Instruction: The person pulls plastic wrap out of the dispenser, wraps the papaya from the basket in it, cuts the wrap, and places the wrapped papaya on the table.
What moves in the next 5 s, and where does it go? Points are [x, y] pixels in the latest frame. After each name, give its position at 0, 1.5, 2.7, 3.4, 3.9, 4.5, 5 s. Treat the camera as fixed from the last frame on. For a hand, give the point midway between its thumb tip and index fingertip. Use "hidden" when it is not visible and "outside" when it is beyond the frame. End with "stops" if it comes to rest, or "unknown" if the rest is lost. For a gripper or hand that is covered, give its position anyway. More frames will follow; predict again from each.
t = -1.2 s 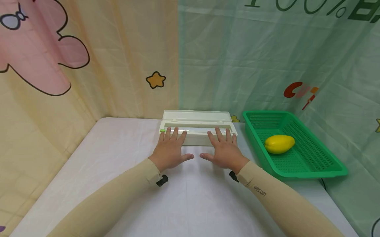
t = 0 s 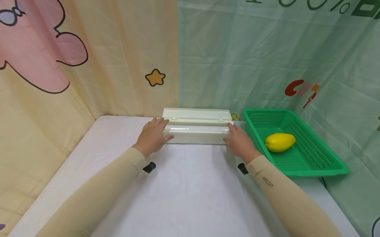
left hand: [169, 129] [167, 128] [168, 123] [167, 125] [166, 122] [165, 118] [165, 113]
right hand: [226, 131] [225, 129] [227, 125] [227, 127] [229, 124] [232, 120] [235, 116]

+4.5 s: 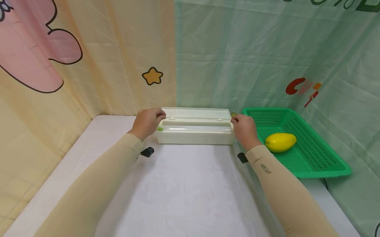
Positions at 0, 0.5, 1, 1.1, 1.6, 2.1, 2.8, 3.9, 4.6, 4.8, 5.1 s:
clear plastic wrap sheet: [198, 123] [198, 122] [199, 120] [199, 119] [200, 117] [200, 115] [202, 112] [204, 108] [203, 119] [203, 127] [203, 137]
left hand: [163, 118] [163, 113] [163, 108] [163, 107] [162, 102] [161, 98] [158, 94] [152, 85] [145, 105] [147, 118] [149, 136]
right hand: [231, 120] [234, 115] [238, 112] [238, 112] [241, 108] [246, 104] [254, 100] [269, 92] [274, 114] [277, 125] [276, 143]

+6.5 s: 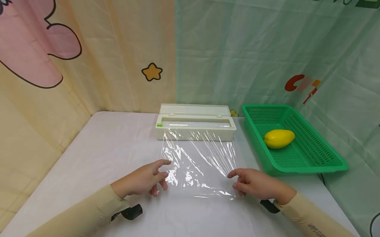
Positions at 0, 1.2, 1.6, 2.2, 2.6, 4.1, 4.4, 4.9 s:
left hand: [168, 170] [161, 189] stops
right hand: [230, 184] [236, 197] [237, 196] [238, 197] [243, 191] [288, 131] [287, 135] [284, 139]

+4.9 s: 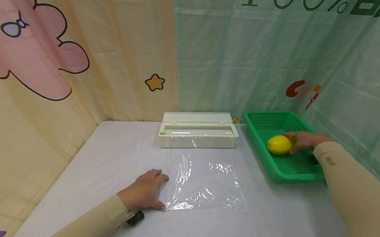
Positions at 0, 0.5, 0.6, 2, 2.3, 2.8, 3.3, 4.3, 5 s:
yellow papaya: [280, 145] [279, 146] [279, 146] [281, 133] [282, 130] [275, 125] [252, 129] [210, 158] [198, 169]
right hand: [288, 144] [286, 145] [285, 145] [288, 135] [288, 132] [280, 127] [257, 129] [213, 161] [202, 170]

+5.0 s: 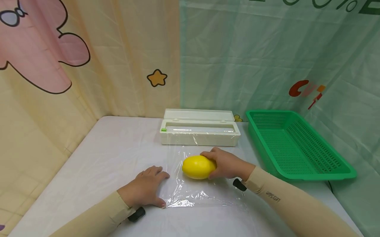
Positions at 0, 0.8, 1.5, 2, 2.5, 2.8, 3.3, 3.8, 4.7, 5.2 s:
left hand: [165, 193] [165, 193] [165, 192] [165, 192] [165, 191] [165, 191] [165, 191] [162, 199] [158, 209] [157, 202]
right hand: [203, 168] [203, 171] [203, 170] [205, 170] [208, 170] [212, 168] [232, 184] [243, 212] [245, 214] [244, 208]

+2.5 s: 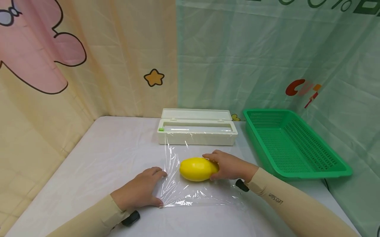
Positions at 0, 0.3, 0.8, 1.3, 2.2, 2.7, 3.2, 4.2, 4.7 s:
clear plastic wrap sheet: [200, 184] [200, 184] [200, 184] [200, 184] [200, 184] [200, 183] [200, 172] [201, 159] [201, 160]
left hand: [163, 191] [163, 191] [163, 191] [160, 199] [155, 209] [154, 202] [154, 199] [155, 181] [169, 200]
right hand: [205, 169] [210, 168] [229, 183] [241, 210] [243, 213] [242, 207] [243, 197] [245, 173] [242, 168]

